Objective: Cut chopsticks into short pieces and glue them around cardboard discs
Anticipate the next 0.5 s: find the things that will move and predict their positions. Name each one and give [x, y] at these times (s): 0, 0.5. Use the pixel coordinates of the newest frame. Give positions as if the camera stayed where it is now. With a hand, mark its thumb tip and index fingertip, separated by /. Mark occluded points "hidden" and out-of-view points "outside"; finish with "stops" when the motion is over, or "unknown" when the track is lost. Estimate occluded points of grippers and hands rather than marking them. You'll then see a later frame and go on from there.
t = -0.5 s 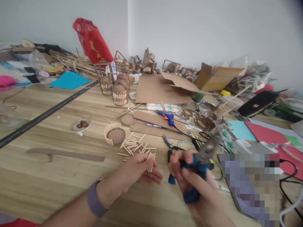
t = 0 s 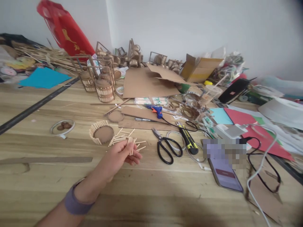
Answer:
bunch of short chopstick pieces: [132, 146] [120, 133]
left hand: [137, 141]/[135, 150] [123, 135]/[124, 140]

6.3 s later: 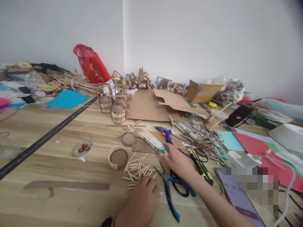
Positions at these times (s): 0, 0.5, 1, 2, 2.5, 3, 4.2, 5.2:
bundle of wrapped chopsticks: [153, 142] [151, 147] [153, 149] stops
clear and green chopstick wrapper: hidden hidden [169, 173] [177, 185] [188, 165] [196, 149] hidden hidden
bamboo chopstick: hidden hidden [169, 173] [173, 171] [134, 170] [149, 184] [164, 165] [151, 160]
bamboo chopstick: hidden hidden [170, 177] [175, 175] [137, 174] [157, 195] [167, 221] [167, 221]
short chopstick piece: hidden hidden hidden hidden hidden hidden [157, 196] [154, 184]
left hand: [157, 195]/[156, 193] [156, 192]/[156, 193] [149, 174]/[153, 166] [159, 182]/[161, 189] [127, 151]/[128, 158] [145, 162]/[144, 168] [166, 187]/[165, 198] [159, 175]/[156, 182]
right hand: [164, 153]/[164, 147] [163, 165]/[163, 164] [173, 170]/[175, 175] [170, 171]/[171, 186] [174, 210]/[186, 223] [198, 147]/[200, 152] [159, 180]/[160, 184] [170, 199]/[172, 177]

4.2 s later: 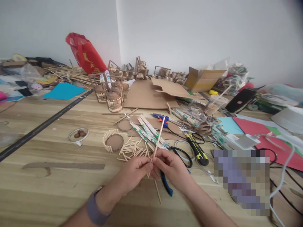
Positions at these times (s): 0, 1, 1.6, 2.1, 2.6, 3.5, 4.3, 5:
blue-handled pliers: [163, 176] [163, 176] [161, 162] [157, 152] [155, 151] [159, 151] [158, 160] [156, 164]
bamboo chopstick: [157, 144] [144, 140] [144, 141] [153, 147] [151, 148] [145, 138] [147, 139] [156, 151]
short chopstick piece: [149, 172] [146, 162] [146, 163] [153, 173] [153, 174] [142, 158] [141, 160] [147, 169]
left hand: [158, 163]/[157, 174] [151, 152]/[150, 160] [151, 153]/[150, 162] [157, 161]/[157, 174] [156, 162]/[157, 174] [147, 148]/[149, 158] [148, 150]/[148, 161] [154, 163]/[155, 177]
right hand: [151, 157]/[153, 162] [165, 179]/[167, 159] [174, 169]/[169, 166] [167, 160]/[162, 155] [152, 179]/[155, 147] [168, 173]/[159, 155] [171, 182]/[159, 173] [176, 194]/[154, 174]

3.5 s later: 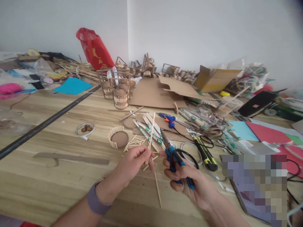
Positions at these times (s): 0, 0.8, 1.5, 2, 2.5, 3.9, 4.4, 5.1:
blue-handled pliers: [171, 153] [167, 162] [165, 166] [164, 168] [166, 169] [164, 168] [165, 168] [178, 158]
bamboo chopstick: [151, 137] [153, 139] [162, 151] [163, 153] [166, 154] [168, 152] [168, 152] [156, 136]
short chopstick piece: [147, 158] [147, 159] [152, 169] [152, 170] [155, 171] [156, 164] [157, 164] hidden
left hand: [153, 147]/[154, 158] [154, 150]/[154, 161] [160, 164]/[160, 178] [159, 166]/[158, 180] [161, 168]/[157, 185] [159, 162]/[156, 175] [159, 162]/[159, 174] [151, 147]/[152, 158]
right hand: [176, 176]/[165, 156] [177, 185]/[165, 174] [182, 198]/[159, 175] [181, 200]/[158, 175] [175, 193]/[159, 180] [176, 193]/[162, 182] [173, 190]/[163, 181] [172, 165]/[170, 166]

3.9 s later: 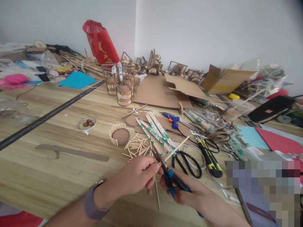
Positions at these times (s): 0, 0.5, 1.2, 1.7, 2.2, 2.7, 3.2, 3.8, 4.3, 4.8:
blue-handled pliers: [168, 173] [168, 173] [182, 163] [172, 166] [169, 167] [177, 168] [181, 166] [173, 175] [173, 171] [173, 171]
bamboo chopstick: [171, 154] [171, 154] [159, 136] [181, 161] [183, 163] [180, 161] [183, 161] [183, 163] [181, 161] [181, 161]
short chopstick piece: [158, 165] [158, 165] hidden hidden hidden hidden hidden hidden hidden [149, 154]
left hand: [160, 164]/[157, 177] [161, 163]/[160, 176] [154, 147]/[153, 158] [161, 169]/[165, 170] [153, 170]/[157, 174] [163, 170]/[158, 182] [151, 150]/[148, 159] [161, 167]/[160, 173] [142, 153]/[141, 158] [153, 154]/[146, 163]
right hand: [177, 198]/[163, 185] [173, 195]/[163, 183] [174, 168]/[172, 169] [170, 168]/[167, 167] [169, 170]/[167, 171] [169, 167]/[171, 174] [173, 165]/[172, 168] [169, 178]/[162, 167] [169, 173]/[163, 170] [169, 173]/[164, 171]

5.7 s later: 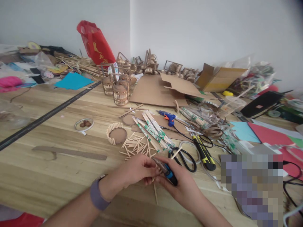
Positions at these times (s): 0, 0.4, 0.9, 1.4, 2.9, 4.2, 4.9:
blue-handled pliers: [166, 171] [162, 177] [166, 171] [165, 170] [167, 173] [168, 171] [167, 170]
bamboo chopstick: [171, 159] [170, 159] [159, 155] [159, 155] [161, 160] [161, 158] [163, 156]
short chopstick piece: hidden hidden [157, 174] [157, 175] [153, 173] [153, 170] [154, 165]
left hand: [165, 171]/[155, 178] [156, 178]/[157, 181] [160, 171]/[160, 171] [163, 171]/[158, 174] [161, 174]/[156, 181] [160, 169]/[158, 177] [156, 166]/[152, 179]
right hand: [158, 176]/[153, 160] [157, 184]/[153, 151] [157, 178]/[156, 150] [157, 177]/[157, 151] [171, 186]/[165, 185] [158, 178]/[157, 186] [161, 177]/[161, 184]

